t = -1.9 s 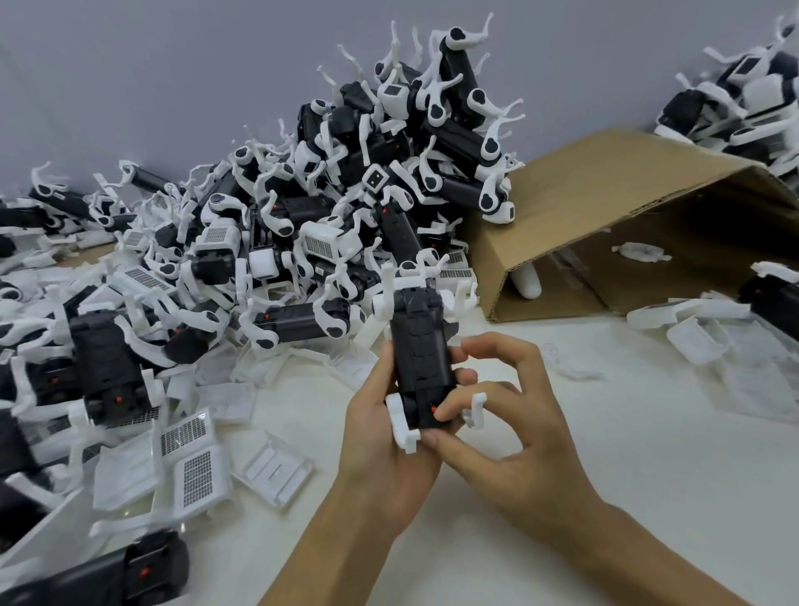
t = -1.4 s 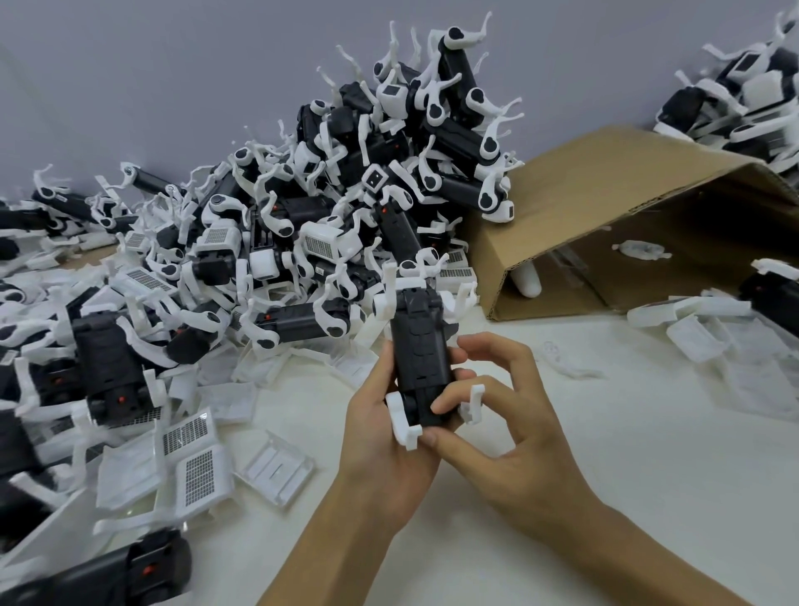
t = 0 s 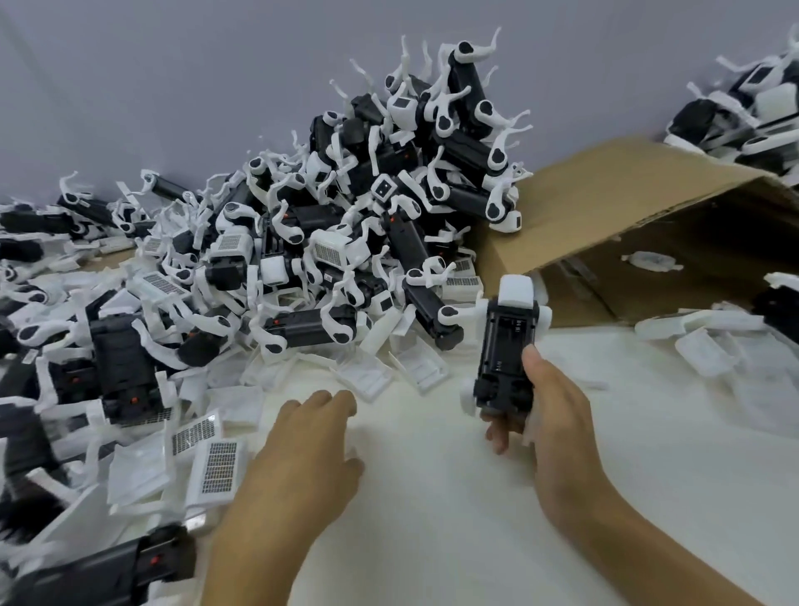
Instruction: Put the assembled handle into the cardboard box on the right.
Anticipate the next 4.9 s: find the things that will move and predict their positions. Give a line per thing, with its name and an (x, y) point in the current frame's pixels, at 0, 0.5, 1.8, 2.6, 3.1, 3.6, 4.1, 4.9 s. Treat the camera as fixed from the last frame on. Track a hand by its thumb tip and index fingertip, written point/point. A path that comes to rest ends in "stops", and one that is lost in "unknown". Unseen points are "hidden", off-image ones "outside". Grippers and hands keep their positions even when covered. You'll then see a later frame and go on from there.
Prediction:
black handle body with white legs: (507, 354) (490, 366) (466, 372) (479, 380) (480, 378) (485, 389) (496, 388) (534, 310)
white shell with grid pattern: (330, 432) (428, 357) (428, 342) (467, 368) (476, 375) (487, 398) (504, 399) (539, 323)
left hand: (368, 436)/(361, 397) (467, 396)/(433, 337) (430, 362)/(403, 299) (476, 384)/(458, 344) (502, 395)/(474, 362) (487, 379)/(507, 393) (481, 385)/(502, 381) (407, 362)/(425, 380)
right hand: (530, 348)/(487, 375) (494, 378)/(473, 358) (480, 376)/(467, 366) (507, 354)/(462, 355) (502, 358)/(459, 363) (503, 373)/(468, 359) (506, 355)/(468, 376) (522, 343)/(559, 322)

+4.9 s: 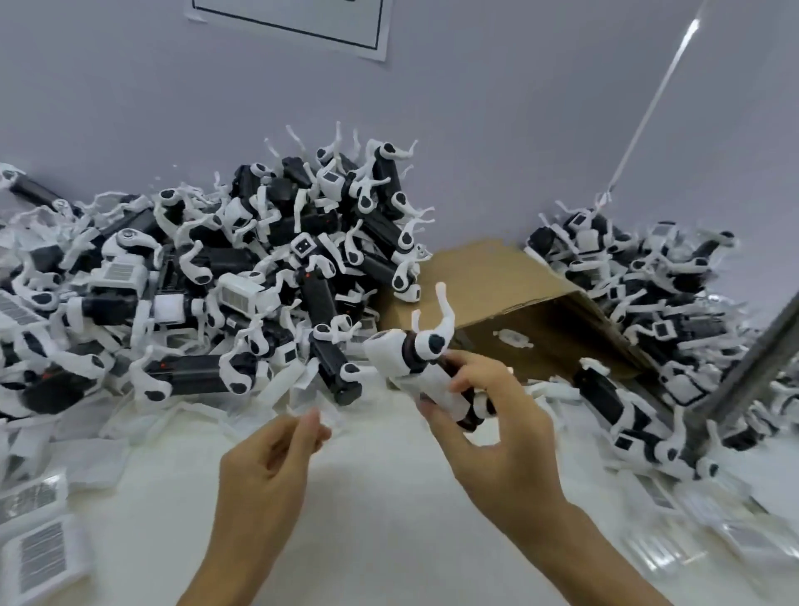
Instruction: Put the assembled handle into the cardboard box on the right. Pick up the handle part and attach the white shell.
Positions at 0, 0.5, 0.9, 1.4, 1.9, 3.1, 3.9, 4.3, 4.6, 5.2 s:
black handle body with white legs: (431, 375) (636, 171) hidden hidden hidden hidden hidden hidden hidden hidden
black handle body with white legs: (197, 374) (197, 374) (197, 374) (219, 375) (343, 406) (351, 431) (344, 429) (301, 400) (325, 403) (332, 406)
left hand: (314, 415)/(330, 433) (328, 420)/(334, 433) (304, 410)/(311, 427) (225, 410)/(231, 364) (317, 386)/(343, 388) (328, 466)/(335, 398) (350, 440)/(317, 423) (285, 396)/(327, 389) (301, 404)/(350, 399) (318, 395)/(364, 400)
right hand: (419, 402)/(448, 387) (643, 170)/(657, 180) (365, 425)/(358, 444) (362, 419)/(355, 433) (328, 460)/(357, 397) (323, 479)/(364, 388) (400, 410)/(373, 407) (312, 493)/(350, 401) (297, 503)/(344, 409) (347, 463)/(341, 431)

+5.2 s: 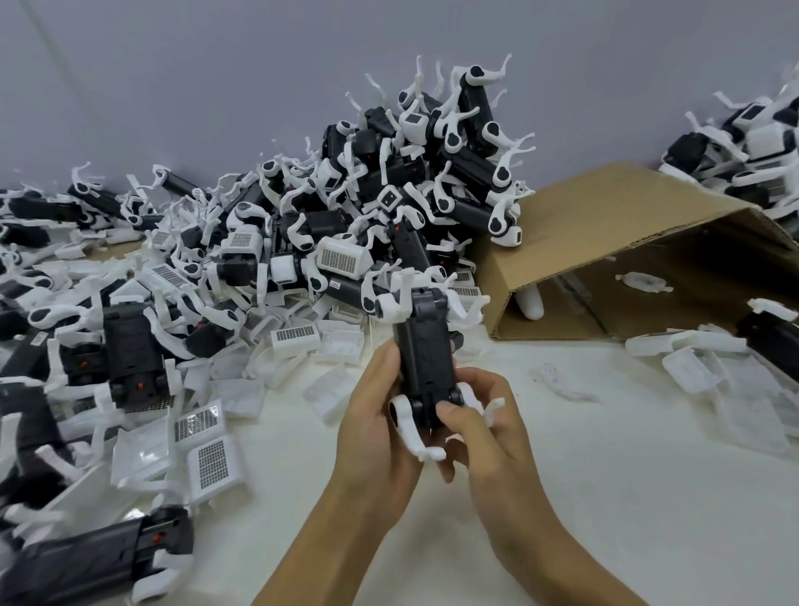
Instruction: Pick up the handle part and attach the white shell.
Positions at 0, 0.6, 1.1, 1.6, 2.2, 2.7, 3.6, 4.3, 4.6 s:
black handle body with white legs: (424, 354) (427, 357) (430, 361) (427, 360) (335, 344) (436, 375) (452, 366) (467, 370) (473, 383)
white shell with grid pattern: hidden hidden hidden hidden (451, 383) (482, 368) (463, 365) (468, 377) (474, 391)
left hand: (409, 342)/(457, 349) (408, 350)/(471, 351) (410, 348)/(474, 353) (432, 364)/(443, 341) (340, 336)/(289, 298) (463, 383)/(460, 323) (473, 384)/(429, 298) (462, 387)/(437, 306) (478, 379)/(445, 312)
right hand: (442, 410)/(435, 379) (438, 413)/(444, 387) (443, 421)/(447, 391) (477, 353)/(451, 380) (463, 383)/(442, 384) (492, 348)/(474, 357) (476, 371)/(485, 321) (492, 351)/(454, 349) (493, 345)/(455, 356)

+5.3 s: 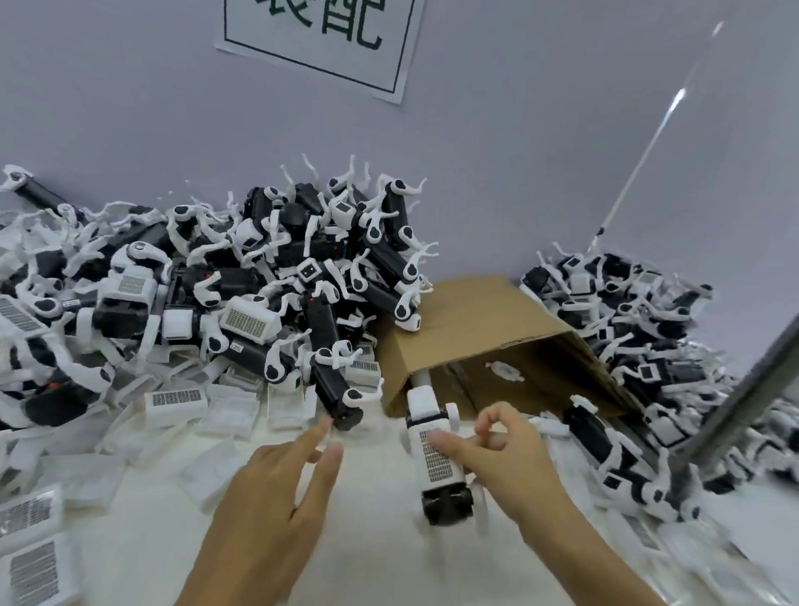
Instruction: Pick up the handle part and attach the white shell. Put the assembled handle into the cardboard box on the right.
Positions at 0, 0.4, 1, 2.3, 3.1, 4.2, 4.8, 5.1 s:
black handle body with white legs: (436, 457) (656, 204) hidden hidden hidden hidden hidden hidden
white shell with grid pattern: (436, 455) (659, 201) hidden hidden hidden hidden hidden hidden
black handle body with white legs: (250, 357) (250, 357) (250, 357) (361, 407) (332, 437) (337, 442) (328, 438) (326, 440)
left hand: (336, 447)/(340, 399) (348, 452)/(347, 448) (320, 445)/(324, 445) (314, 421)/(304, 490) (334, 445)/(348, 420) (326, 458)/(359, 423) (351, 449)/(354, 430) (351, 436)/(349, 428)
right hand: (428, 442)/(471, 440) (677, 201)/(676, 205) (356, 451)/(347, 476) (373, 473)/(376, 425) (315, 509)/(338, 444) (397, 430)/(335, 451) (315, 517)/(370, 404) (323, 513)/(346, 463)

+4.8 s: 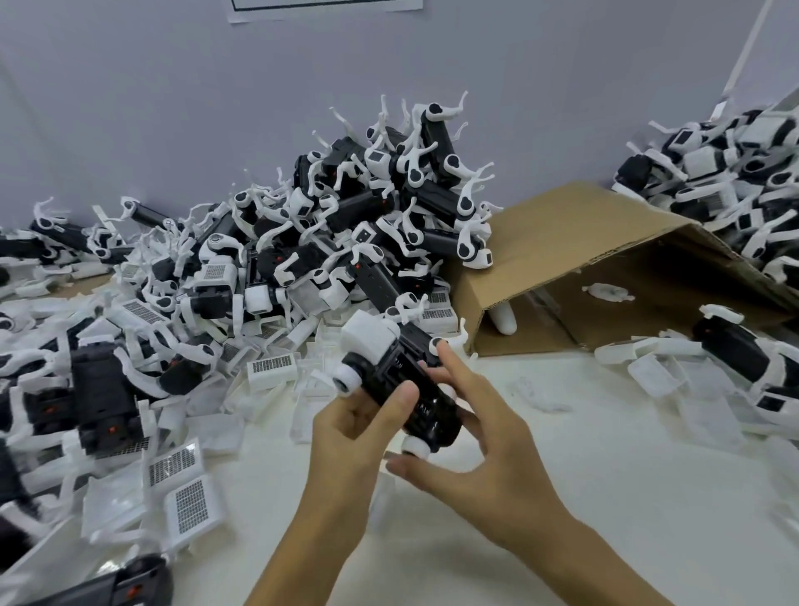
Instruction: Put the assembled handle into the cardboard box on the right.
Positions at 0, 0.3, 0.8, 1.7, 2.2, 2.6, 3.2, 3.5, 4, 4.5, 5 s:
black handle body with white legs: (402, 385) (400, 387) (425, 383) (422, 370) (424, 368) (421, 364) (327, 372) (242, 372) (407, 394) (403, 388) (417, 390)
white shell with grid pattern: (372, 503) (372, 503) (372, 503) (372, 503) (372, 503) (372, 503) (372, 503) (376, 488) (437, 414) (448, 396) (448, 401)
left hand: (412, 391)/(419, 374) (408, 378)/(413, 372) (402, 377)/(430, 380) (406, 391)/(423, 356) (412, 391)/(426, 354) (408, 391)/(423, 352) (342, 355)/(368, 359) (258, 350)/(278, 347) (410, 420)/(429, 377) (398, 382)/(413, 362) (418, 391)/(431, 363)
right hand: (390, 458)/(430, 346) (394, 453)/(412, 405) (469, 391)/(392, 433) (427, 422)/(413, 427) (441, 424)/(420, 439) (432, 430)/(416, 431) (416, 452)/(401, 377) (352, 527)/(359, 499) (403, 426)/(413, 398) (438, 405)/(457, 369) (443, 403)/(462, 363)

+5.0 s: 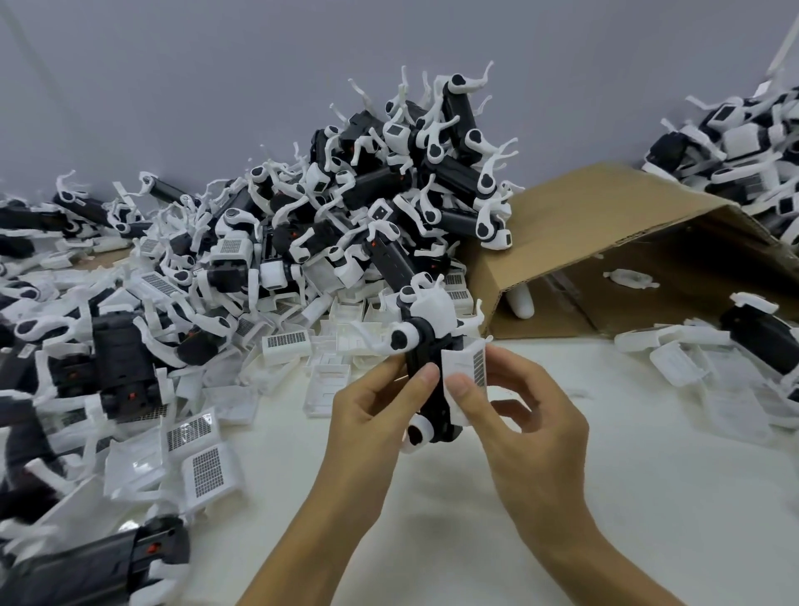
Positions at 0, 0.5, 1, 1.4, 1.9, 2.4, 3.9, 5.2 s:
black handle body with white legs: (431, 369) (440, 369) (436, 379) (424, 372) (443, 378) (452, 381) (447, 380) (458, 387)
white shell with grid pattern: (464, 379) (471, 379) (449, 403) (433, 387) (447, 395) (457, 398) (458, 391) (461, 400)
left hand: (433, 368)/(447, 341) (430, 364)/(452, 340) (460, 400)/(451, 360) (424, 354)/(430, 351) (449, 387)/(456, 358) (449, 378)/(463, 356) (467, 391)/(462, 357) (460, 371)/(469, 367)
right hand: (459, 380)/(480, 341) (462, 384)/(491, 346) (419, 412)/(446, 368) (431, 385)/(434, 363) (461, 365)/(429, 371) (468, 366)/(441, 369) (482, 350)/(429, 367) (473, 374)/(440, 363)

